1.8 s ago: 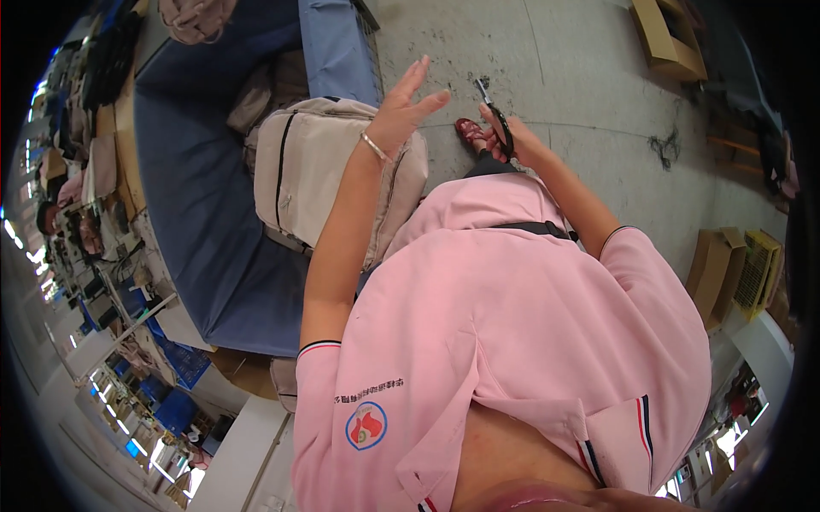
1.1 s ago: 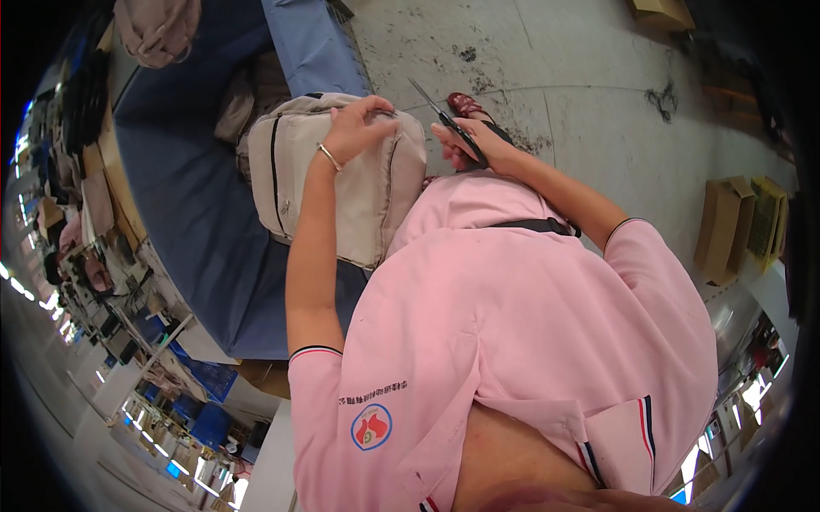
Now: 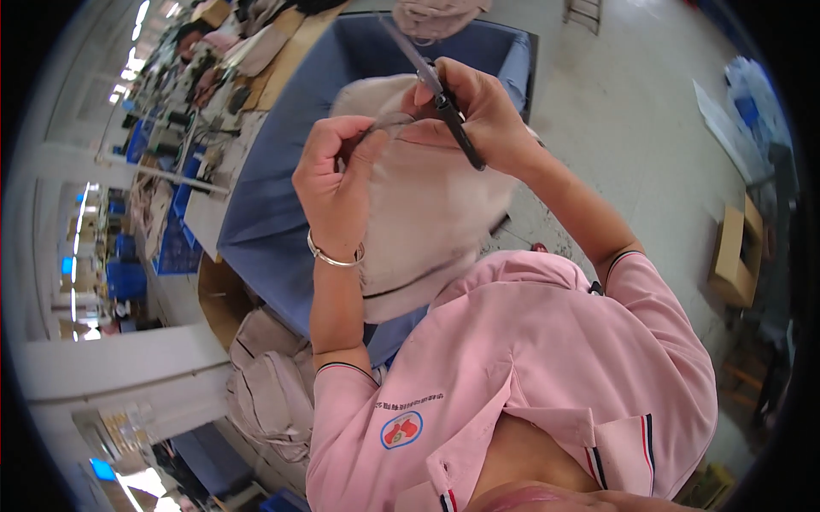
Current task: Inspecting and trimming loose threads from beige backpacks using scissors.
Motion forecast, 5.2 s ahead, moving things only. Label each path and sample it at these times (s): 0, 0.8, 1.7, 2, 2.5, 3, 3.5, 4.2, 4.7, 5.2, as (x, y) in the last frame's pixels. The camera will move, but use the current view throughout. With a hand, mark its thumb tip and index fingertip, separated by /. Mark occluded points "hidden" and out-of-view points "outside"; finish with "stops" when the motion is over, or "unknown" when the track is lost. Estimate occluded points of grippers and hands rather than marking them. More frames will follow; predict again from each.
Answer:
black-handled scissors: (442, 102) (423, 230) (434, 236) (424, 234) (414, 222) (400, 219) (409, 221) (408, 193) (428, 201) (417, 214)
beige backpack: (416, 198) (381, 253) (373, 240) (372, 236) (378, 229) (380, 228) (368, 227) (376, 233) (384, 239) (386, 242)
left hand: (379, 136)/(372, 128) (400, 247)/(387, 241) (396, 271)/(397, 265) (395, 268)/(387, 246) (392, 255)/(390, 230) (394, 247)/(375, 225) (397, 255)/(390, 233) (390, 235)/(388, 223) (380, 219)/(381, 212) (380, 220)/(381, 210)
right hand: (415, 138)/(430, 106) (412, 244)/(416, 221) (417, 258)/(423, 239) (417, 262)/(417, 240) (405, 246)/(407, 231) (396, 243)/(397, 225) (402, 245)/(401, 229) (397, 225)/(401, 209) (424, 222)/(446, 207) (417, 234)/(435, 209)

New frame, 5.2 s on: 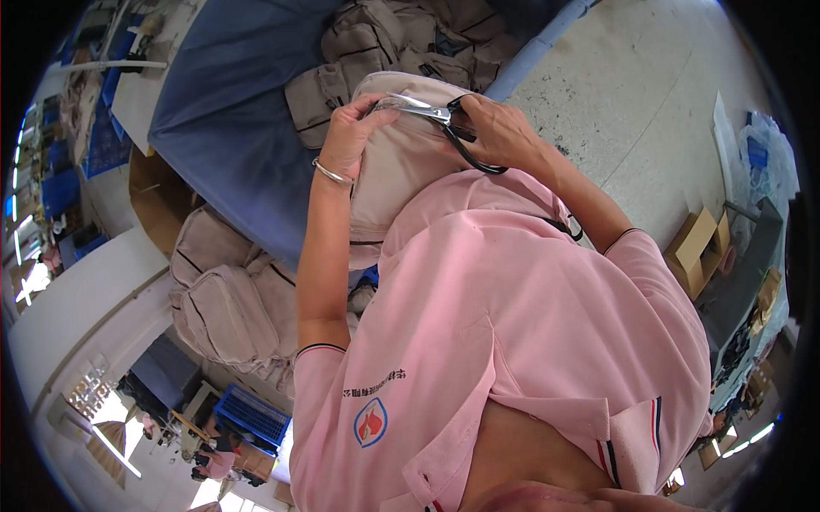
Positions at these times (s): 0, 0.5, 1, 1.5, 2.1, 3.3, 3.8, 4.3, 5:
black-handled scissors: (446, 116) (448, 115) (457, 104) (450, 97) (445, 87) (411, 78) (443, 40) (445, 35) (468, 22)
beige backpack: (407, 151) (403, 150) (408, 151) (409, 147) (412, 145) (398, 161) (421, 165) (429, 162) (434, 153)
left hand: (394, 115)/(395, 99) (389, 113)/(393, 100) (394, 115)/(400, 104) (403, 118)/(407, 106) (406, 120)/(410, 110) (373, 251)/(341, 251) (375, 240)/(365, 231) (440, 246)/(442, 237) (431, 224)/(426, 224)
right hand: (444, 145)/(469, 115) (444, 139)/(469, 119) (464, 122)/(484, 99) (460, 123)/(480, 86) (463, 110)/(478, 69) (401, 106)/(429, 86) (427, 63)/(438, 55) (432, 59)/(442, 49) (454, 49)/(466, 42)

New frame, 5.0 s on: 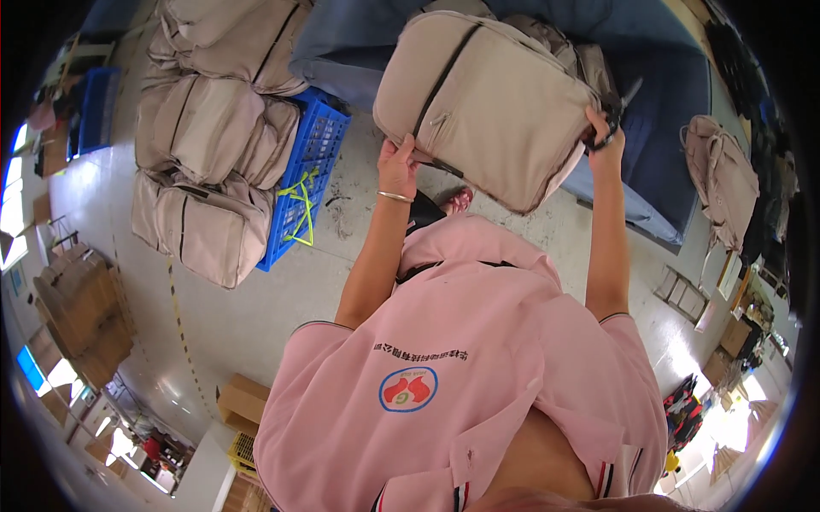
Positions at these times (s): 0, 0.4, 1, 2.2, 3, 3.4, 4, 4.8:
black-handled scissors: (614, 119) (598, 185) (594, 77) (557, 83) (565, 83) (553, 84) (566, 99) (574, 98)
beige backpack: (487, 113) (490, 89) (464, 70) (462, 73) (460, 78) (451, 78) (422, 67) (275, 50)
left hand: (411, 134)/(407, 131) (396, 72)/(398, 63) outside (517, 55)/(517, 42) (520, 59)/(512, 32) (521, 64)/(510, 22) (519, 57)/(519, 25) (209, 56)/(202, 59)
right hand: (586, 111)/(594, 121) (576, 175)/(573, 184) (558, 86)/(577, 87) (533, 90)/(540, 86) (547, 95)/(570, 97) (558, 106)/(579, 98) (551, 108)/(580, 115) (564, 81)/(552, 103)

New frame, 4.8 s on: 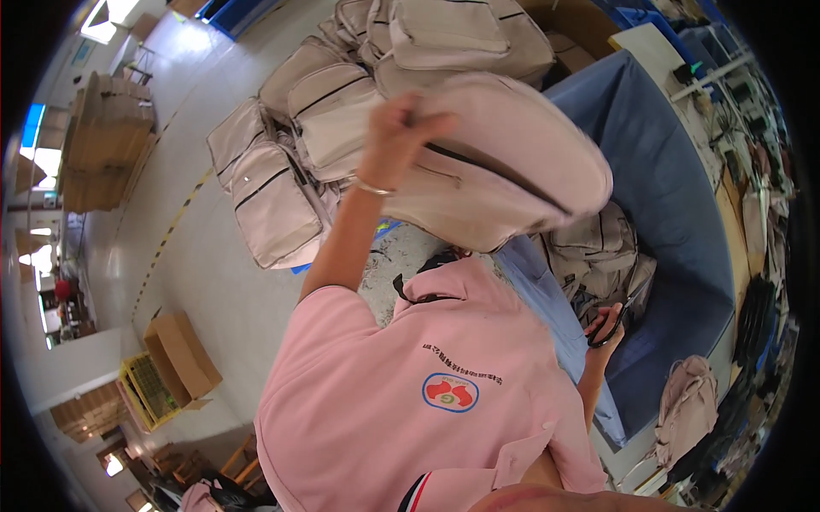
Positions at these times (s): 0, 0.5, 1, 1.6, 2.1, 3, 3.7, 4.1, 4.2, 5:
black-handled scissors: (618, 317) (600, 240) (586, 241) (582, 266) (604, 342) (602, 392) (620, 372) (605, 430) (599, 422) (584, 377)
beige backpack: (487, 164) (231, 67) (296, 38) (319, 67) stops
beige backpack: (592, 241) (592, 241) (592, 241) (592, 241) (592, 241) (582, 233) (608, 283) (596, 343) (579, 343) (545, 302)
left hand: (452, 125)/(444, 119) (139, 46)/(125, 49) (272, 98)/(275, 93) (354, 126)/(345, 107) (495, 113)/(497, 110) (563, 240)/(561, 235) (623, 266)/(622, 263) (578, 329)/(579, 329) (557, 325)/(558, 326) (563, 242)/(561, 234)
right hand: (620, 304)/(601, 312) (592, 239)/(580, 253) (583, 222)/(569, 243) (576, 257)/(567, 279) (596, 334)/(595, 350) (595, 387)/(603, 391) (613, 371)/(614, 377) (614, 421)/(606, 418) (603, 414)/(595, 413) (576, 366)/(576, 369)

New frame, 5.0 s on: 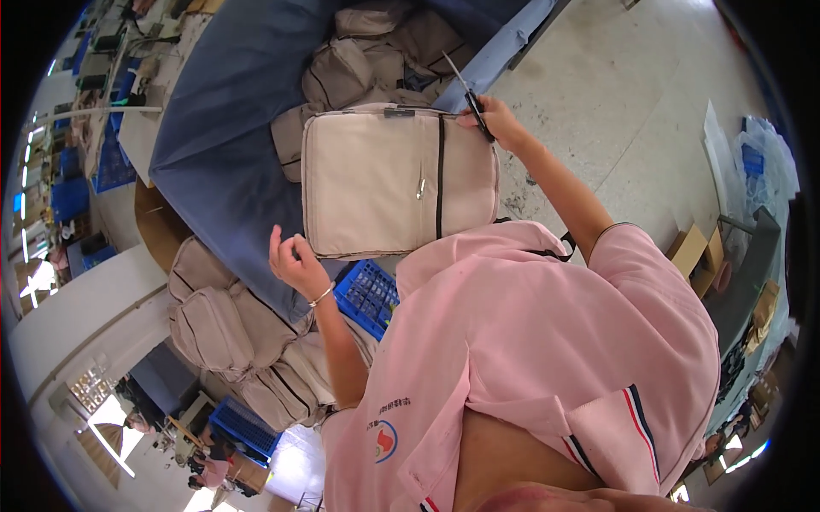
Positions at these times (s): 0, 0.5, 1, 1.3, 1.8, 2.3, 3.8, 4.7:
black-handled scissors: (471, 100) (470, 112) (455, 153) (454, 159) (440, 154) (440, 157) (399, 136) (336, 82)
beige backpack: (397, 182) (395, 182) (388, 189) (387, 192) (387, 194) (386, 193) (357, 192) (354, 191)
left hand: (308, 238)/(304, 239) (350, 246)/(353, 243) (339, 244)/(339, 244) (334, 246)/(335, 245) (333, 250)/(333, 247) (334, 248)/(335, 246) (329, 254)/(332, 251) (341, 263)/(348, 259)
right hand: (458, 122)/(464, 114) (464, 138)/(466, 126) (453, 168)/(464, 160) (451, 173)/(472, 166) (438, 174)/(462, 158) (436, 175)/(459, 163) (394, 154)/(421, 141) (335, 102)/(354, 91)

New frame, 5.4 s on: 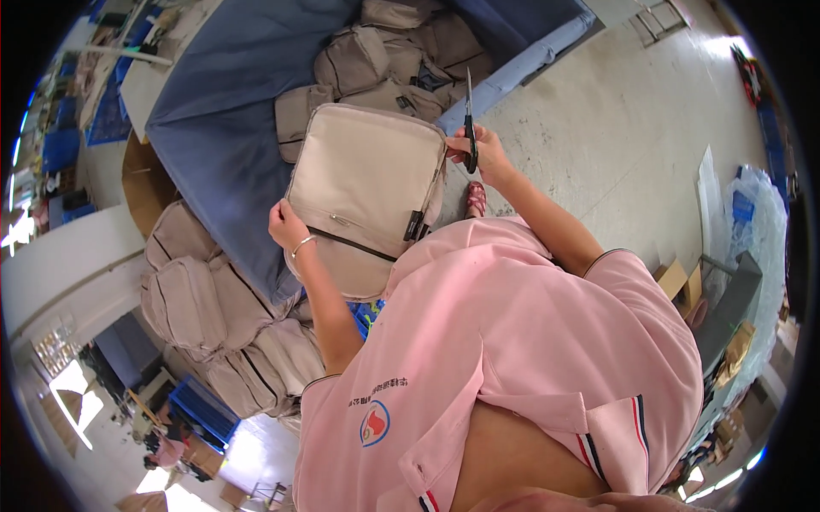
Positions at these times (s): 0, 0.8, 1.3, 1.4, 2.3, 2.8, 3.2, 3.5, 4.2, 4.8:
black-handled scissors: (469, 125) (452, 96) (430, 126) (436, 136) (406, 148) (404, 151) (429, 64) (439, 63) (484, 55) (490, 152)
beige backpack: (365, 195) (369, 165) (354, 189) (354, 189) (346, 192) (341, 195) (311, 178) (318, 159) (344, 181) (386, 178)
left hand: (282, 199)/(283, 201) (309, 177)/(308, 178) (331, 145)/(328, 146) (337, 147)/(334, 148) (323, 157)/(323, 158) (321, 164)/(320, 167) (259, 180)/(259, 182) (278, 212)/(275, 215) (273, 251)/(263, 264) (460, 172)/(453, 176)
right hand: (445, 141)/(456, 136) (436, 112)/(456, 93) (429, 147)/(446, 129) (436, 153)/(452, 131) (415, 163)/(430, 138) (410, 168)/(428, 142) (414, 90)/(442, 79) (427, 95)/(438, 81) (461, 76)/(472, 69) (484, 166)/(494, 172)

